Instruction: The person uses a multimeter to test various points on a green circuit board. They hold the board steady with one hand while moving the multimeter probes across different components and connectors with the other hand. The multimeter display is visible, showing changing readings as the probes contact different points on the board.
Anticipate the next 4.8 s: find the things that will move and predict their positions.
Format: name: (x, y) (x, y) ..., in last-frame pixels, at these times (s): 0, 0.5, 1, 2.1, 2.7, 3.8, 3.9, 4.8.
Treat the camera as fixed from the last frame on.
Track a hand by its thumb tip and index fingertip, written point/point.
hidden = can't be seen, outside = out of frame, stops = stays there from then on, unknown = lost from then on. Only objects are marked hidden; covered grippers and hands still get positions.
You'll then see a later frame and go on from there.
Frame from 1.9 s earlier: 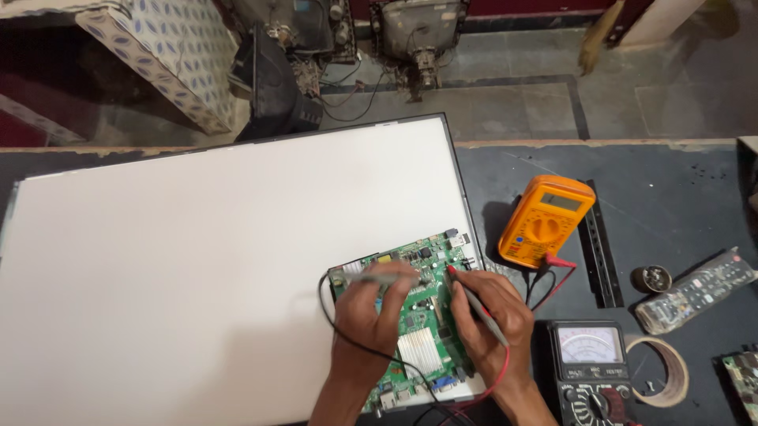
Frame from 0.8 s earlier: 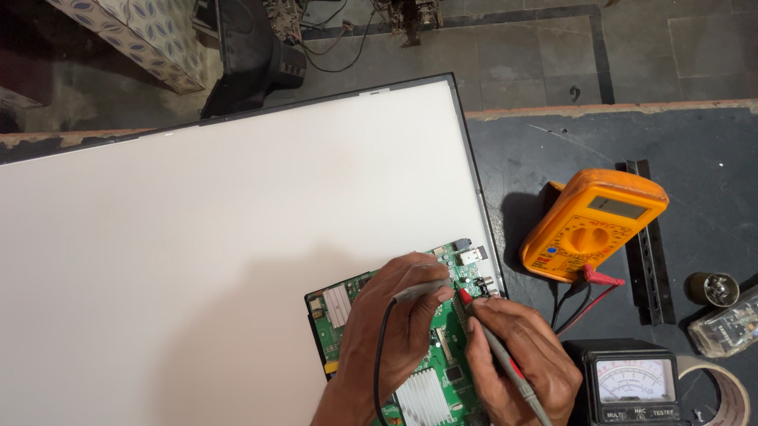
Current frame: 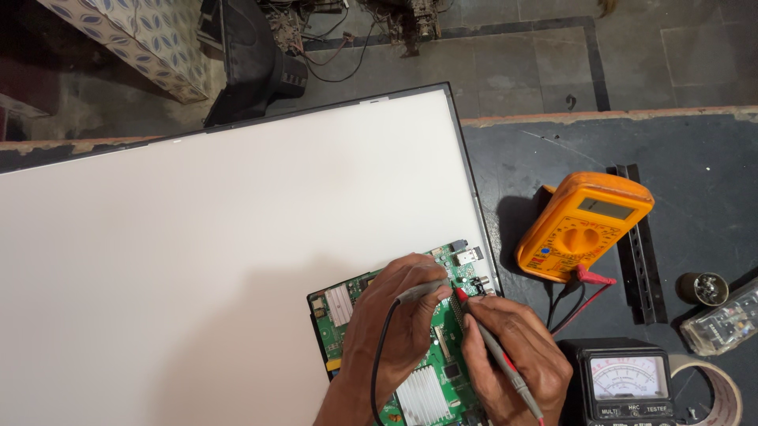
grey multimeter probe with black lead: (423, 289) (425, 294) (425, 296) (434, 320) (437, 328) (436, 335) (436, 335) (408, 276)
grey multimeter probe with red tip and lead: (497, 353) (505, 357) (513, 355) (527, 319) (525, 322) (521, 319) (522, 319) (572, 286)
left hand: (445, 284)/(439, 276) (447, 288)/(442, 281) (448, 290)/(447, 286) (453, 310)/(451, 289) (455, 315)/(452, 297) (456, 326)/(450, 293) (457, 326)/(451, 293) (437, 267)/(435, 255)
right hand: (468, 323)/(471, 304) (475, 326)/(479, 309) (480, 324)/(486, 306) (486, 297)/(486, 281) (485, 300)/(483, 285) (483, 300)/(483, 286) (485, 301)/(483, 288) (525, 268)/(525, 253)

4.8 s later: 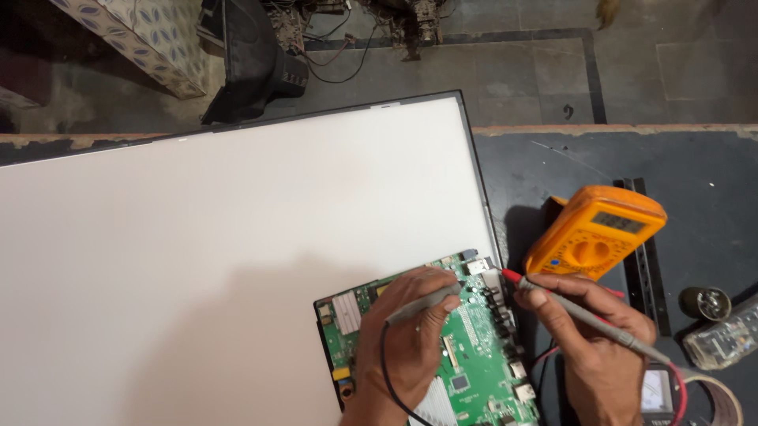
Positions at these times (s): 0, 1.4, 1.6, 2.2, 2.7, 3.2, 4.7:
grey multimeter probe with black lead: (424, 303) (430, 310) (431, 310) (426, 314) (427, 314) (435, 317) (438, 320)
grey multimeter probe with red tip and lead: (586, 316) (552, 310) (553, 310) (556, 309) (548, 305) (547, 297) (543, 290)
left hand: (455, 295)/(450, 281) (454, 301)/(447, 295) (454, 301)/(447, 294) (450, 305)/(446, 297) (453, 302)/(446, 296) (456, 308)/(449, 300) (457, 312)/(451, 301)
right hand: (538, 295)/(538, 281) (509, 305)/(506, 298) (509, 305)/(507, 296) (516, 296)/(511, 295) (508, 295)/(505, 293) (505, 294)/(500, 288) (501, 283)/(498, 287)

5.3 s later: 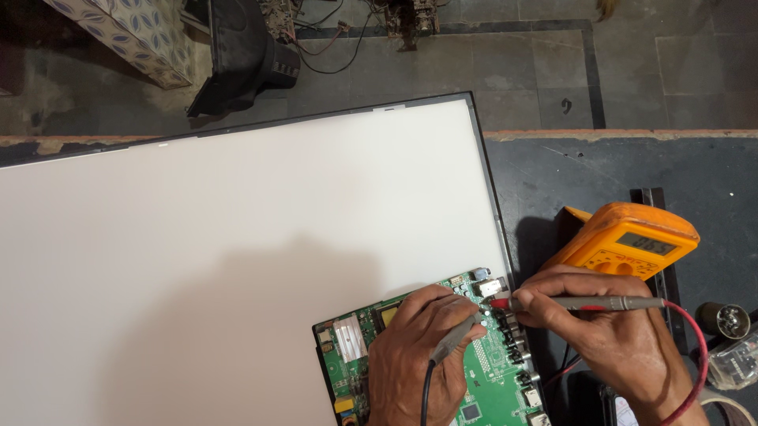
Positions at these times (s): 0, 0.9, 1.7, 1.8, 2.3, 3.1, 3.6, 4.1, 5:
green circuit board: (458, 380) (458, 380) (458, 380) (458, 380) (458, 380) (445, 397) (443, 408) outside outside
grey multimeter probe with black lead: (456, 335) (445, 326) (448, 321) (448, 321) (449, 326) (367, 388) (296, 413) outside outside
grey multimeter probe with red tip and lead: (578, 303) (584, 322) (586, 332) (585, 332) (590, 348) (583, 402) outside outside outside
left hand: (481, 326)/(472, 313) (472, 311)/(468, 300) (477, 308)/(469, 303) (475, 310)/(468, 307) (479, 322)/(470, 313) (393, 347)/(389, 329) (325, 386)/(332, 350) outside outside
right hand: (525, 296)/(519, 300) (534, 307)/(529, 306) (532, 317)/(528, 306) (531, 320)/(527, 309) (539, 334)/(532, 321) (522, 386)/(545, 351) (551, 418)/(586, 386) outside outside

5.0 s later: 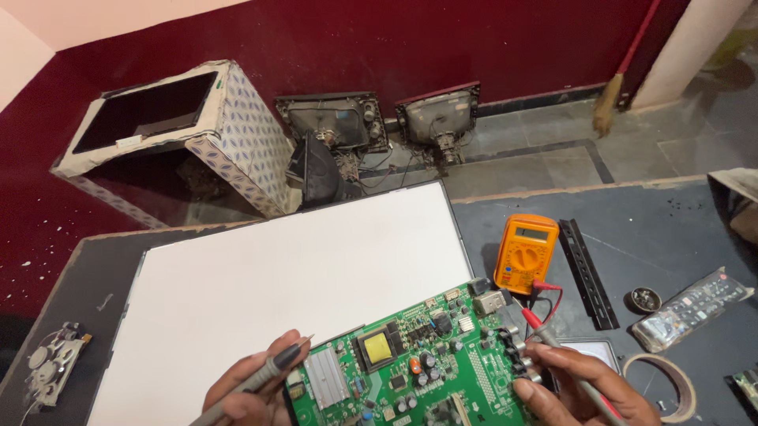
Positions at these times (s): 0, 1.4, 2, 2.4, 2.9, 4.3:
green circuit board: (417, 396) (436, 378) (438, 378) (438, 379) (438, 377) (423, 350)
grey multimeter probe with black lead: (255, 381) (285, 336) (289, 336) (290, 337) hidden (335, 316)
grey multimeter probe with red tip and lead: (573, 370) (582, 361) (584, 362) (581, 363) (584, 364) (498, 329)
left hand: (226, 382)/(260, 355) (294, 320)/(318, 299) (299, 324)/(321, 303) (300, 324)/(322, 304) unknown
right hand: (532, 379)/(538, 355) (523, 353)/(538, 324) (525, 358)/(541, 326) (524, 357)/(539, 326) (526, 358)/(542, 327) (473, 325)/(474, 307)

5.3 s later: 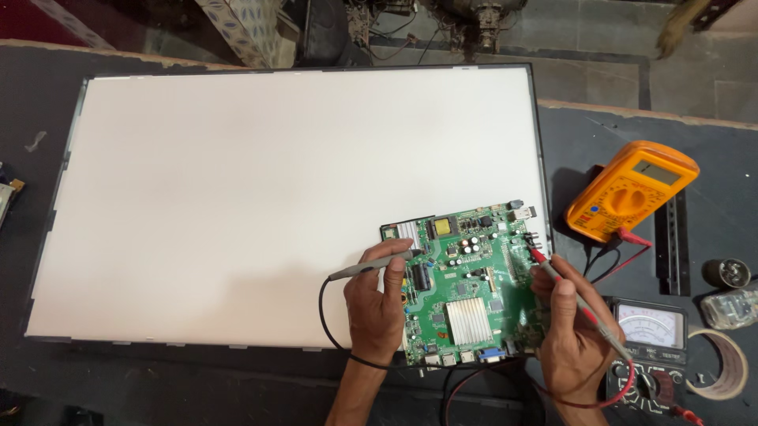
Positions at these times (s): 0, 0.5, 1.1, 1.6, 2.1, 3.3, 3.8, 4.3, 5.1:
grey multimeter probe with black lead: (374, 264) (382, 267) (405, 277) (409, 281) (407, 280) (402, 273) (401, 267) (411, 267) (426, 269)
grey multimeter probe with red tip and lead: (580, 304) (572, 301) (488, 303) (480, 303) (478, 301) (474, 300) (479, 303) (476, 304) (469, 319)
left hand: (398, 256)/(408, 248) (409, 259)/(413, 249) (430, 269)/(426, 261) (431, 271)/(427, 263) (427, 272)/(425, 267) (422, 264)/(422, 260) (423, 260)/(421, 255) (431, 265)/(426, 264) (437, 265)/(431, 259)
right hand: (566, 282)/(559, 261) (554, 278)/(551, 262) (464, 285)/(461, 271) (457, 287)/(455, 272) (457, 288)/(455, 271) (455, 287)/(452, 272) (457, 289)/(454, 274) (453, 289)/(452, 276) (455, 316)/(451, 282)

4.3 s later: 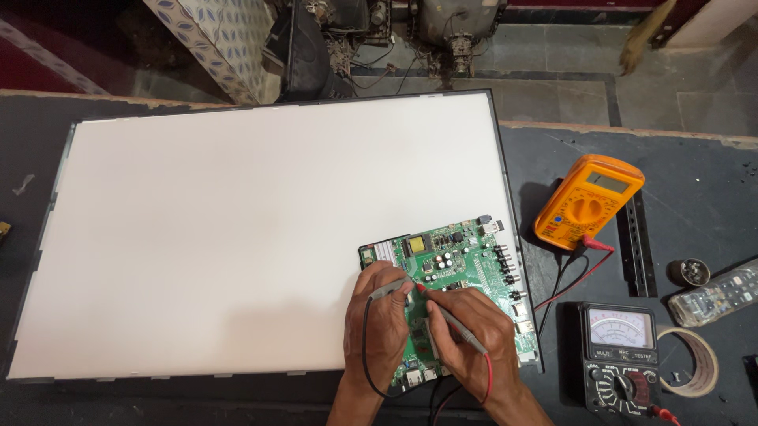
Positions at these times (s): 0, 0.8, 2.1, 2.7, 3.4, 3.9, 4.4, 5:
grey multimeter probe with black lead: (390, 288) (404, 289) outside outside outside outside outside (319, 379)
grey multimeter probe with red tip and lead: (452, 319) (447, 335) (403, 355) (396, 342) (397, 342) (397, 345) (390, 356) (396, 358)
left hand: (408, 284)/(405, 283) (414, 284)/(409, 278) outside outside/(456, 407) outside/(474, 411) outside/(473, 423) (384, 381)/(386, 362) (340, 357)/(333, 324)
right hand: (430, 306)/(428, 293) (434, 333)/(428, 299) (469, 297)/(464, 277) (477, 282)/(472, 265) (496, 278)/(490, 262) (488, 284)/(481, 265) (438, 326)/(434, 305) (415, 380)/(393, 358)

